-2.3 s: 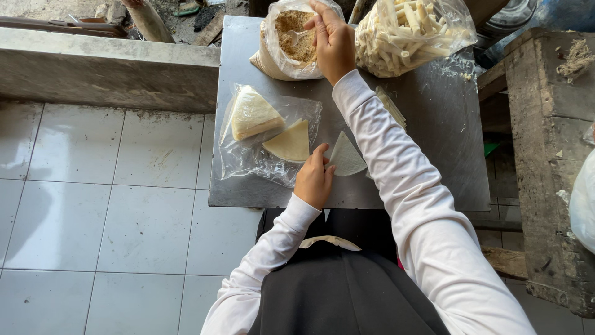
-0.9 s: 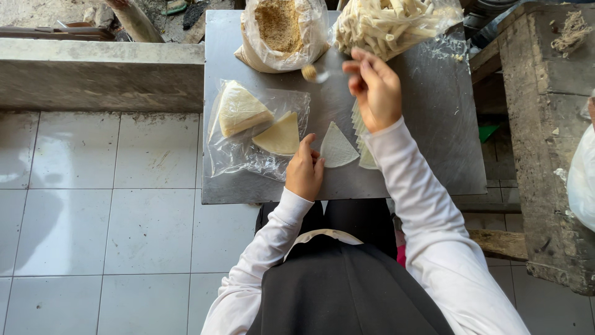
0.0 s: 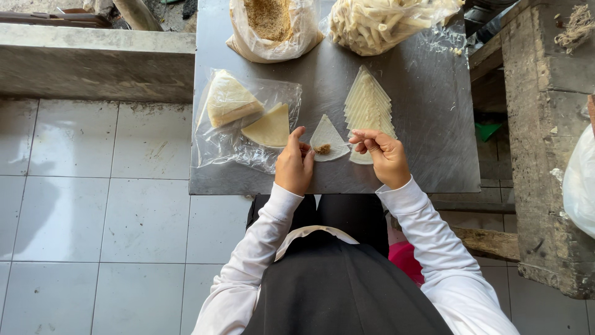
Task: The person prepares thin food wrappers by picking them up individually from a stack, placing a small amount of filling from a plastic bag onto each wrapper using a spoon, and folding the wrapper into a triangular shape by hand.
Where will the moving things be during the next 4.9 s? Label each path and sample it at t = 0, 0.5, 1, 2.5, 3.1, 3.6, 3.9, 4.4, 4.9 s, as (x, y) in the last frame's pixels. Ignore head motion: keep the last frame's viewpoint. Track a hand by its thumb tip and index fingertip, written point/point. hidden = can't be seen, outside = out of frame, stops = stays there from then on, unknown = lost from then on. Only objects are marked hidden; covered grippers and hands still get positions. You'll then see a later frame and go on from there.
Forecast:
small clear plastic spoon: (340, 146) (354, 104) (272, 23) stops
thin triangular pastry wrapper: (327, 141) (327, 141) (327, 139) (328, 140) (322, 135) (324, 135) (323, 130) stops
left hand: (312, 151)/(301, 128) (313, 145)/(303, 127) (315, 151)/(307, 126) (323, 153)/(317, 127) (312, 164)/(319, 134) (324, 152)/(317, 126) (317, 138)/(311, 113) (321, 142)/(318, 123) (321, 143)/(319, 122)
right hand: (366, 139)/(356, 132) (395, 100)/(385, 87) (329, 72)/(332, 49) (340, 149)/(340, 130) (329, 155)/(327, 134) (329, 145)/(330, 118) (327, 138)/(327, 104) (329, 139)/(333, 116) (330, 140)/(327, 118)

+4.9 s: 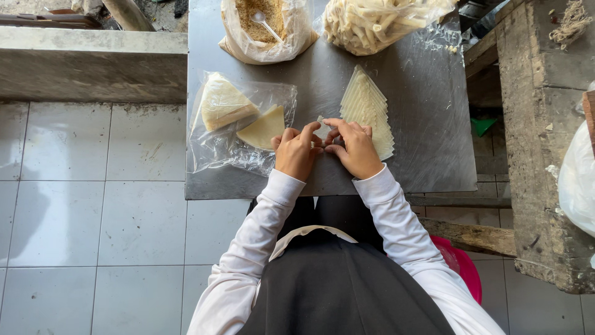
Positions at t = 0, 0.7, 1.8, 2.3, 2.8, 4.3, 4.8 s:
thin triangular pastry wrapper: hidden hidden hidden hidden (363, 146) (318, 131) (324, 136)
left hand: (320, 148)/(318, 127) (316, 138)/(317, 124) (316, 121)/(297, 91) (302, 131)/(294, 107) (344, 168)/(340, 139) (297, 136)/(285, 120) (304, 144)/(288, 118)
right hand: (329, 144)/(326, 122) (326, 139)/(325, 123) (320, 120)/(327, 93) (316, 128)/(315, 109) unknown

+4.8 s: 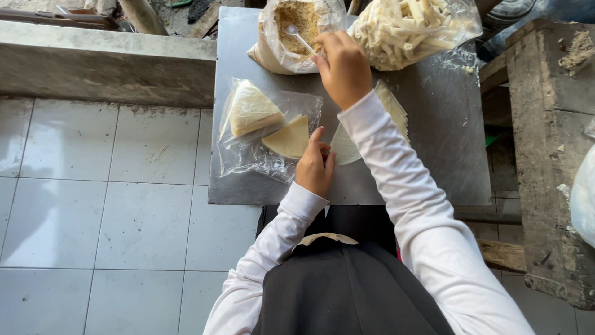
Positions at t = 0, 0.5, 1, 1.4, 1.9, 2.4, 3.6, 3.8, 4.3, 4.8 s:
small clear plastic spoon: (301, 40) (297, 36) (291, 22) (301, 25) (302, 29) (308, 29) (363, 144) (365, 145) (380, 146) (325, 47)
left hand: (333, 154)/(319, 129) (331, 154)/(320, 130) (332, 155)/(322, 130) (333, 155)/(323, 130) (333, 155)/(323, 130) (332, 155)/(322, 130) (335, 155)/(324, 131) (336, 155)/(325, 130) (332, 151)/(328, 129) (343, 159)/(333, 131)
right hand: (314, 57)/(320, 42) (314, 45)/(309, 31) (296, 17)/(291, 7) (306, 16)/outside (317, 12)/outside (335, 9)/outside (389, 132)/(381, 126) (389, 135)/(381, 129) (408, 140)/(401, 133) (361, 47)/(365, 20)

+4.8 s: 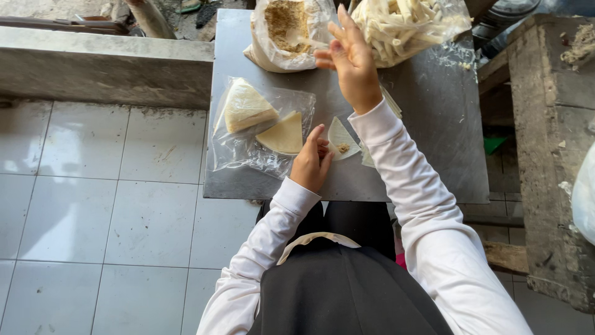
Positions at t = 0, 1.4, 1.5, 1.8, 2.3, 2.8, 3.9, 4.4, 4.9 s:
thin triangular pastry wrapper: (340, 141) (335, 139) (336, 140) (334, 139) (333, 135) stops
left hand: (331, 154)/(320, 126) (335, 152)/(320, 125) (335, 152)/(320, 124) (333, 157)/(324, 126) (332, 148)/(332, 127) (331, 141)/(330, 114) (331, 143)/(332, 122) (331, 137)/(328, 118) (333, 139)/(323, 118)
right hand: (341, 41)/(344, 14) (348, 149)/(342, 136) (347, 149)/(342, 136) (345, 151)/(340, 138) (345, 155)/(342, 131) (341, 139)/(337, 117) (343, 141)/(339, 121) (341, 135)/(344, 111) (342, 137)/(343, 112)

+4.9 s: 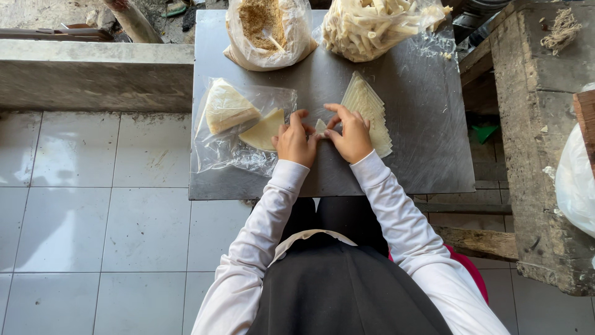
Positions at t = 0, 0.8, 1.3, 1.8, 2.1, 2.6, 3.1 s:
thin triangular pastry wrapper: hidden hidden hidden (363, 143) (363, 143) (375, 136) (385, 132)
left hand: (318, 136)/(306, 116) (319, 124)/(294, 100) (310, 122)/(300, 120) (340, 148)/(338, 142) (344, 165)/(347, 145) (343, 157)/(339, 131) (355, 151)/(357, 127)
right hand: (327, 134)/(326, 109) (323, 120)/(329, 99) (319, 124)/(315, 106) unknown

